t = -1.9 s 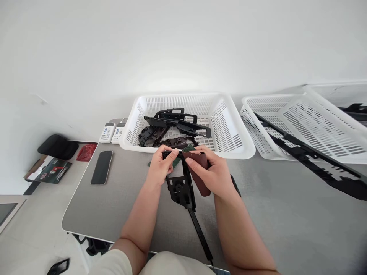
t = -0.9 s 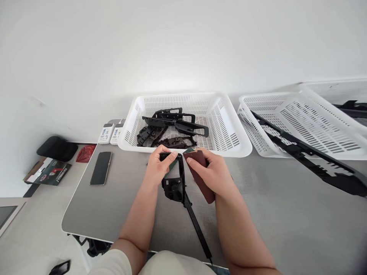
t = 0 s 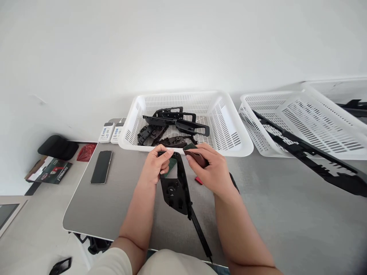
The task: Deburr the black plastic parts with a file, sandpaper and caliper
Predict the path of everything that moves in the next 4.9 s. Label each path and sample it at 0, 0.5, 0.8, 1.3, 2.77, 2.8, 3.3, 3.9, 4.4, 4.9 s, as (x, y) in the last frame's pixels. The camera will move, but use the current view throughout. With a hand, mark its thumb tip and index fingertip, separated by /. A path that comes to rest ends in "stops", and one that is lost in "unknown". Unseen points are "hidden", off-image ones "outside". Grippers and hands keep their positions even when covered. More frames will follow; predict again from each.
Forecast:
black plastic frame part: (175, 186) (176, 189) (176, 189) (174, 179) (170, 173) (170, 173) (174, 182) (180, 183) (181, 182) (181, 168)
reddish-brown sandpaper: (197, 158) (194, 165) (196, 164) (206, 164) (193, 165) (194, 165) (210, 170) (196, 175) (196, 175) (202, 165)
left hand: (175, 149)/(165, 155) (177, 150)/(166, 156) (177, 150)/(166, 156) (178, 154)/(172, 160) (181, 170)/(183, 165) (181, 170)/(183, 165) (177, 162)/(178, 155) (169, 144)/(164, 149) (177, 149)/(168, 152) (171, 146)/(173, 146)
right hand: (188, 157)/(183, 156) (187, 161)/(180, 159) (187, 160)/(181, 159) (196, 156)/(191, 155) (198, 167)/(188, 173) (199, 167)/(188, 172) (198, 159)/(195, 160) (188, 156)/(184, 156) (187, 156)/(183, 156) (193, 149)/(194, 151)

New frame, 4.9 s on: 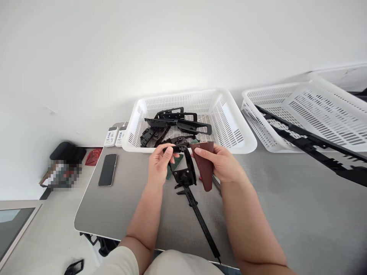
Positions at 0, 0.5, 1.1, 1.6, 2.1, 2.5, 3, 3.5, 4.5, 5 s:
black plastic frame part: (183, 168) (183, 168) (184, 169) (181, 165) (181, 165) (181, 166) (182, 163) (184, 160) (176, 172) (179, 184)
reddish-brown sandpaper: (204, 164) (208, 165) (209, 166) (215, 164) (199, 159) (201, 162) (204, 175) (207, 174) (194, 172) (199, 170)
left hand: (172, 147)/(175, 147) (175, 158)/(184, 151) (172, 160)/(183, 149) (173, 153)/(184, 146) (181, 157)/(184, 142) (181, 157)/(185, 143) (180, 157)/(186, 146) (183, 161)/(190, 147) (164, 143)/(168, 141) (164, 169)/(163, 168)
right hand: (194, 148)/(196, 151) (197, 151)/(197, 153) (197, 154)/(197, 154) (206, 153)/(205, 153) (193, 159)/(187, 156) (191, 160)/(185, 158) (194, 154)/(198, 162) (198, 155)/(200, 162) (184, 156)/(187, 160) (189, 155)/(193, 157)

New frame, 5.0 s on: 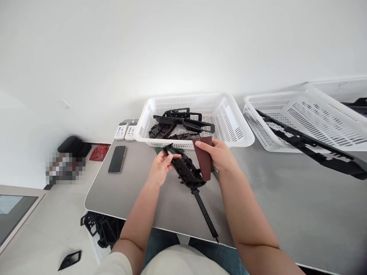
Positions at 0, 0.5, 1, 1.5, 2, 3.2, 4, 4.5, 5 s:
black plastic frame part: (185, 168) (163, 177) (165, 179) (166, 176) (169, 176) (164, 182) (163, 183) (162, 180) (158, 176)
reddish-brown sandpaper: (204, 157) (184, 201) (183, 209) (184, 207) (194, 190) (192, 195) (188, 211) (189, 206) (188, 203)
left hand: (172, 154)/(171, 156) (156, 183)/(158, 183) (159, 184)/(163, 187) (160, 179)/(161, 185) (156, 178)/(158, 184) (171, 186)/(171, 182) (176, 191)/(175, 184) (168, 187)/(165, 183) (156, 180)/(158, 180)
right hand: (195, 143)/(198, 147) (172, 187)/(179, 189) (168, 193)/(174, 197) (169, 192)/(175, 195) (189, 176)/(188, 175) (186, 179)/(187, 181) (175, 193)/(175, 197) (177, 189)/(180, 192) (179, 186)/(182, 187)

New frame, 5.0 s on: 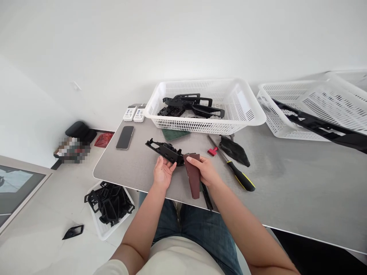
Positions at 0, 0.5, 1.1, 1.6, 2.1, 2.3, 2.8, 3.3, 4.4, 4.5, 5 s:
black plastic frame part: (165, 151) (167, 154) (163, 153) (162, 154) (166, 153) (167, 153) (170, 154) (170, 153) (167, 150) (168, 150) (182, 155)
reddish-brown sandpaper: (193, 174) (190, 178) (189, 179) (190, 181) (192, 180) (192, 178) (200, 171) (194, 174) (195, 181) (195, 178) (196, 174)
left hand: (163, 155)/(165, 156) (180, 163)/(177, 161) (177, 160)/(175, 160) (174, 159)/(175, 161) (175, 158)/(173, 160) (174, 158)/(172, 160) (169, 155)/(167, 164) (177, 160)/(173, 159) (176, 160)/(174, 158) (173, 159)/(173, 159) (176, 160)/(177, 161)
right hand: (186, 158)/(188, 161) (182, 162)/(184, 167) (181, 164)/(182, 168) (180, 165)/(185, 171) (182, 163)/(188, 170) (182, 163)/(188, 170) (196, 153)/(197, 158) (190, 156)/(193, 162) (184, 162)/(193, 169) (186, 160)/(192, 165) (191, 154)/(192, 161)

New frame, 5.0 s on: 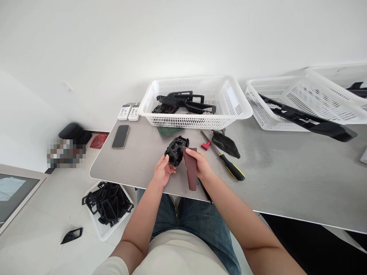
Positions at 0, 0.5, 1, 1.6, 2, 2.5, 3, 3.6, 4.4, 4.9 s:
black plastic frame part: (177, 150) (182, 149) (181, 149) (179, 149) (177, 149) (174, 152) (169, 155) (160, 159) (160, 160) (164, 160)
reddish-brown sandpaper: (190, 167) (184, 176) (183, 177) (185, 178) (191, 168) (191, 169) (191, 172) (189, 171) (187, 175) (197, 167)
left hand: (171, 156)/(173, 156) (172, 156)/(173, 158) (168, 156)/(170, 157) (166, 155)/(169, 156) (157, 155)/(163, 156) (162, 154)/(164, 156) (174, 157)/(172, 157) (171, 156)/(172, 154) (172, 158)/(172, 155) (174, 158)/(174, 157)
right hand: (185, 149)/(186, 156) (175, 159)/(180, 165) (174, 161)/(181, 168) (175, 160)/(181, 167) (184, 151)/(187, 156) (187, 150)/(188, 156) (187, 153)/(185, 160) (181, 155)/(186, 162) (179, 158)/(185, 164) (189, 148)/(192, 158)

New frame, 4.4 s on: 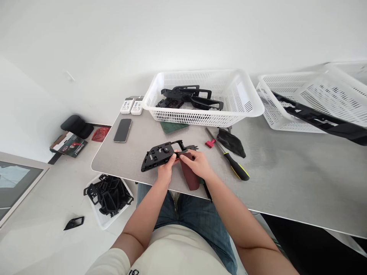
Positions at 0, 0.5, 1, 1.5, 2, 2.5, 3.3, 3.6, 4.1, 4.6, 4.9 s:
black plastic frame part: (163, 155) (167, 155) (167, 155) (170, 162) (169, 166) (169, 166) (170, 166) (170, 167) (171, 166) (168, 165) (167, 164)
reddish-brown sandpaper: (190, 172) (201, 165) (199, 174) (195, 166) (183, 165) (182, 166) (189, 165) (186, 168) (189, 164) (188, 144) (181, 140)
left hand: (176, 154)/(175, 151) (178, 154)/(177, 153) (157, 148)/(159, 147) (158, 144)/(159, 146) (164, 145)/(164, 149) (164, 145)/(165, 149) (171, 150)/(165, 150) (166, 147)/(165, 150) (166, 147)/(164, 150) (169, 149)/(163, 149) (162, 146)/(160, 146)
right hand: (182, 154)/(188, 161) (194, 144)/(197, 155) (187, 156)/(188, 160) (188, 153)/(188, 153) (173, 153)/(178, 156) (173, 153)/(174, 155) (179, 151)/(179, 152) (175, 155)/(177, 157) (178, 153)/(180, 155) (190, 134)/(188, 134) (199, 138)/(200, 130)

